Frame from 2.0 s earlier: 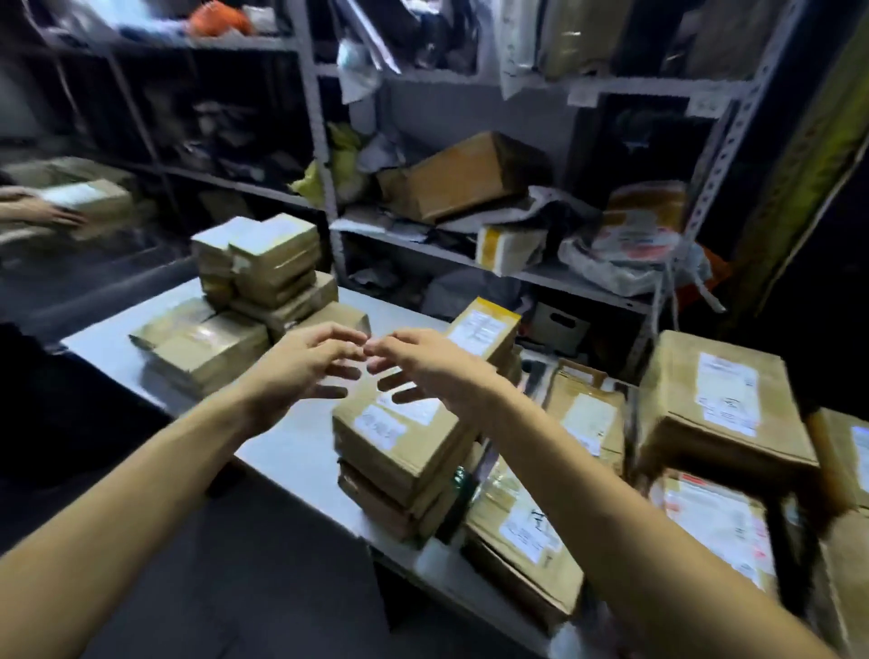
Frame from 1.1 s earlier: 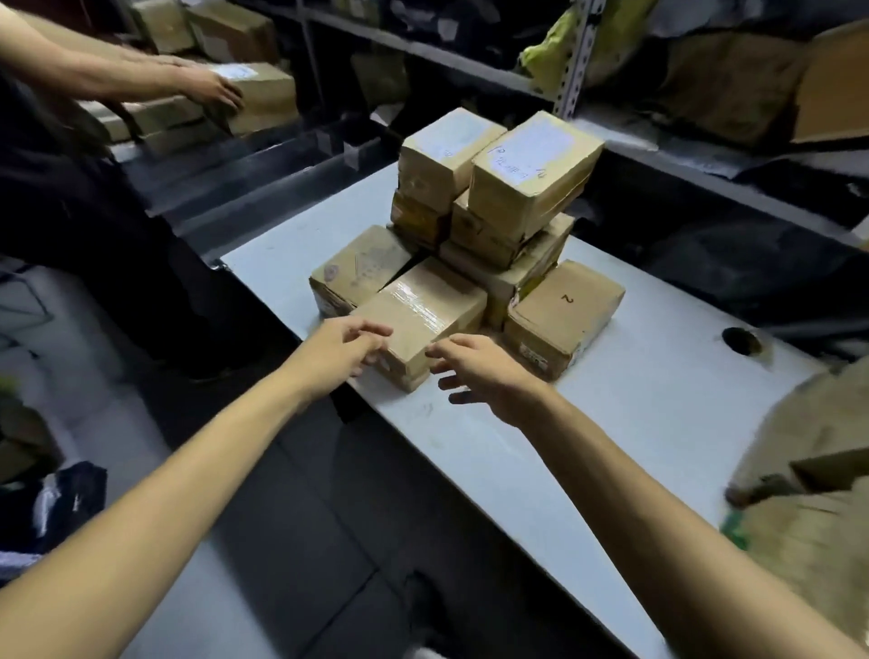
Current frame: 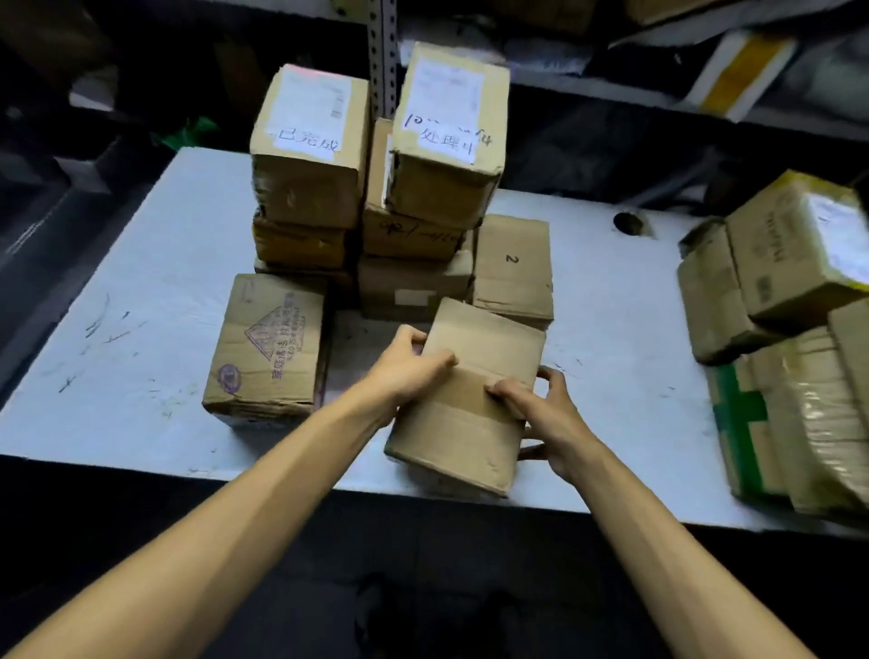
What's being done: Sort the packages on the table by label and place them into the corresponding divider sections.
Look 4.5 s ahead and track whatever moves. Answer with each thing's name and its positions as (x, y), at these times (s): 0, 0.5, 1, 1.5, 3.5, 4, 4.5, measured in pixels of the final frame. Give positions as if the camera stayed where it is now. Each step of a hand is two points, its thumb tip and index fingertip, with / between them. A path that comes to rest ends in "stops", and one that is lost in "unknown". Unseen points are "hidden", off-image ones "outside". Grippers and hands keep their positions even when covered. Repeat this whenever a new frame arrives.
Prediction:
taped cardboard box labeled 异常件 and 0337: (468, 397) (614, 411) (680, 386) (777, 348) outside outside outside
left hand: (457, 357)/(433, 346) (627, 376)/(570, 371) (821, 359)/(706, 340) (868, 300)/(813, 347) unknown
right hand: (489, 386)/(523, 370) (695, 404)/(678, 402) (816, 382)/(793, 349) outside outside outside outside

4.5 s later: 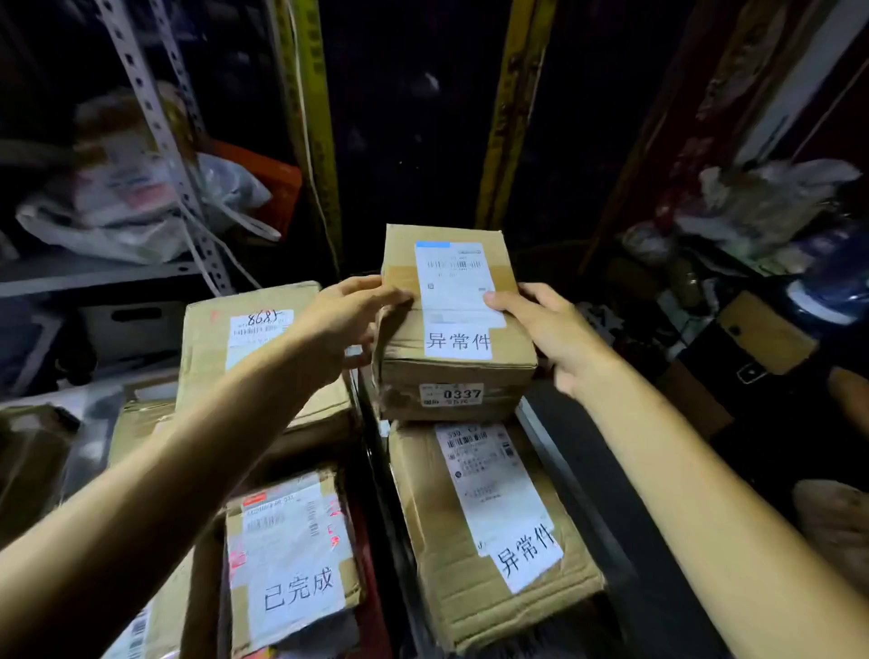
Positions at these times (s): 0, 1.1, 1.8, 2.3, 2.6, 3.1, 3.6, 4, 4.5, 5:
taped cardboard box labeled 异常件 and 0337: (452, 319) (432, 322) (414, 324) stops
left hand: (408, 291)/(408, 282) (394, 310)/(374, 297) (309, 439)/(287, 433) unknown
right hand: (485, 293)/(501, 285) (479, 300)/(478, 293) (254, 431)/(257, 453) unknown

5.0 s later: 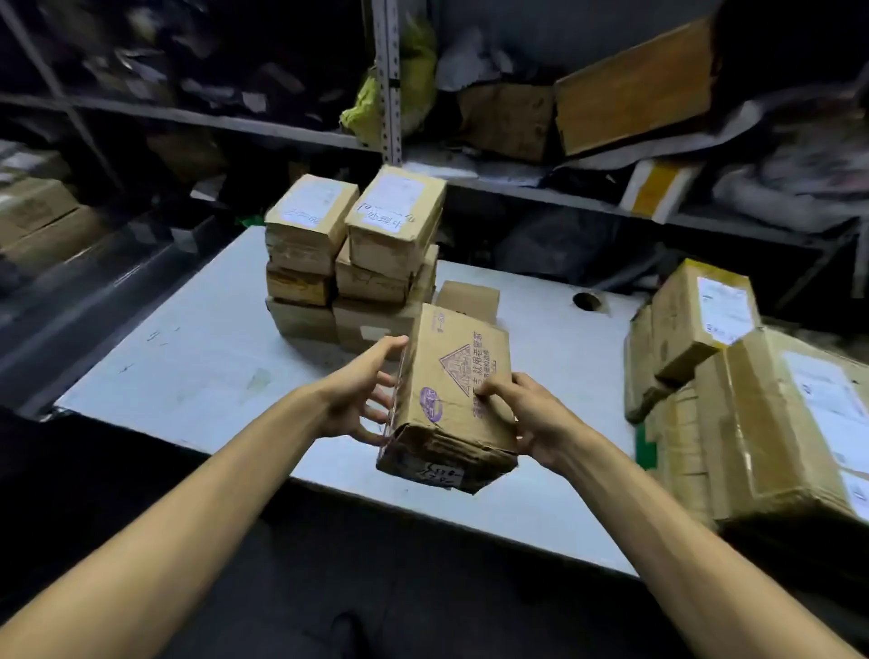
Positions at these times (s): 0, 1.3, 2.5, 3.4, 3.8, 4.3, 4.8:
purple-stamped cardboard box labeled 已完成: (452, 397) outside outside outside outside outside outside
left hand: (411, 346)/(408, 393) outside outside outside outside outside outside
right hand: (473, 390)/(478, 384) outside outside outside outside outside outside

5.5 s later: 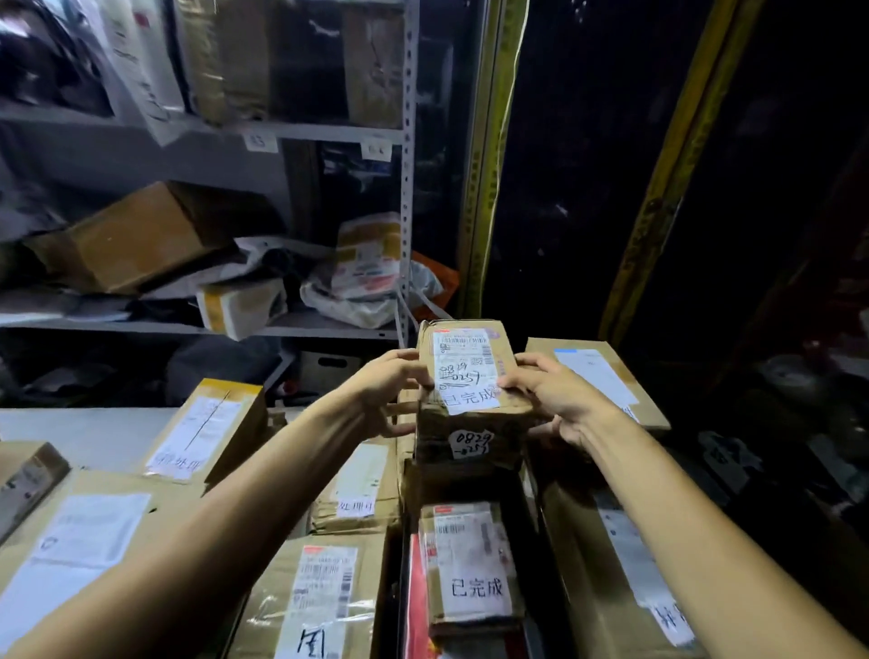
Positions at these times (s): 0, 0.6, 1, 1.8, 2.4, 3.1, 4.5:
narrow cardboard box marked 2, labeled 待处理: (24, 482) (24, 482) (24, 482) (24, 482) (24, 482) (13, 501) outside
left hand: (429, 389)/(441, 358) (429, 381)/(424, 357) (422, 371)/(438, 378) outside outside outside outside
right hand: (500, 382)/(502, 360) (485, 371)/(493, 351) (413, 364)/(418, 345) outside outside outside outside

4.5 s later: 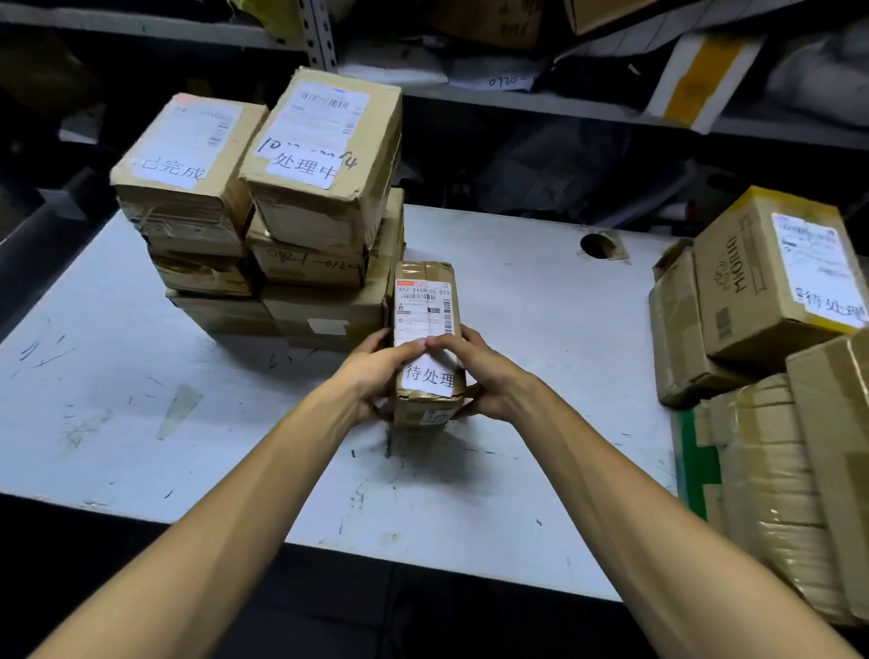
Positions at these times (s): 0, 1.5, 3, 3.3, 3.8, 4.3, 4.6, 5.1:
narrow cardboard box marked 2, labeled 待处理: (428, 342) outside (853, 202) (863, 206) outside outside stops
left hand: (427, 346)/(408, 336) outside outside outside outside outside outside (433, 361)/(459, 366)
right hand: (428, 342)/(439, 328) outside outside outside outside outside outside (537, 353)/(523, 374)

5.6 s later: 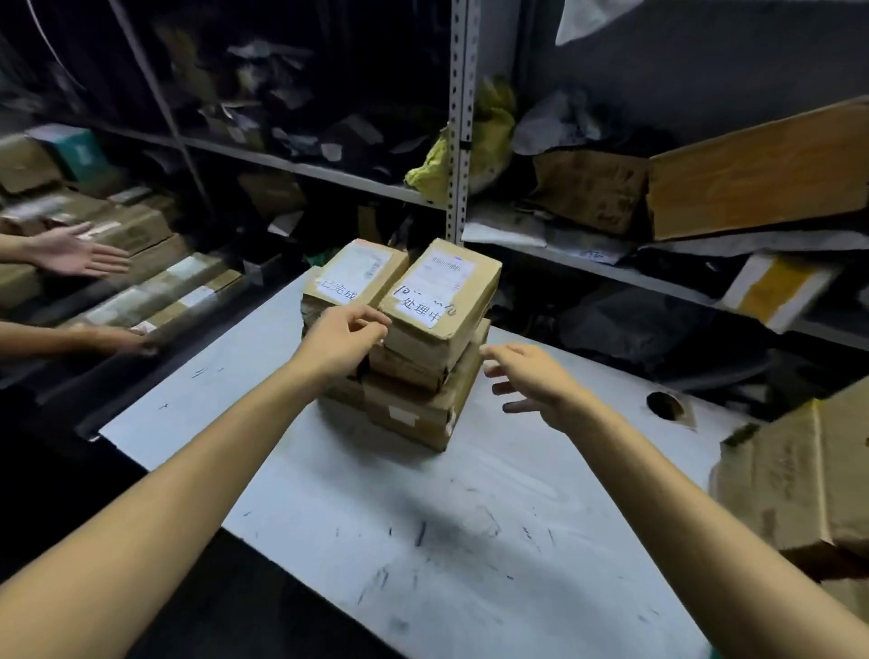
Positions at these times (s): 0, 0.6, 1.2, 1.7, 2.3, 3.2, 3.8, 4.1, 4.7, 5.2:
small cardboard box with handwritten numbers, labeled 处理中: (439, 302) (447, 306) (516, 311) (732, 442) outside hidden outside outside outside outside
left hand: (382, 328)/(395, 327) (440, 281)/(432, 275) (499, 278)/(496, 273) (692, 430)/(687, 387) outside unknown
right hand: (481, 347)/(479, 361) (455, 298)/(480, 298) (534, 314)/(562, 295) (792, 473)/(833, 429) outside unknown

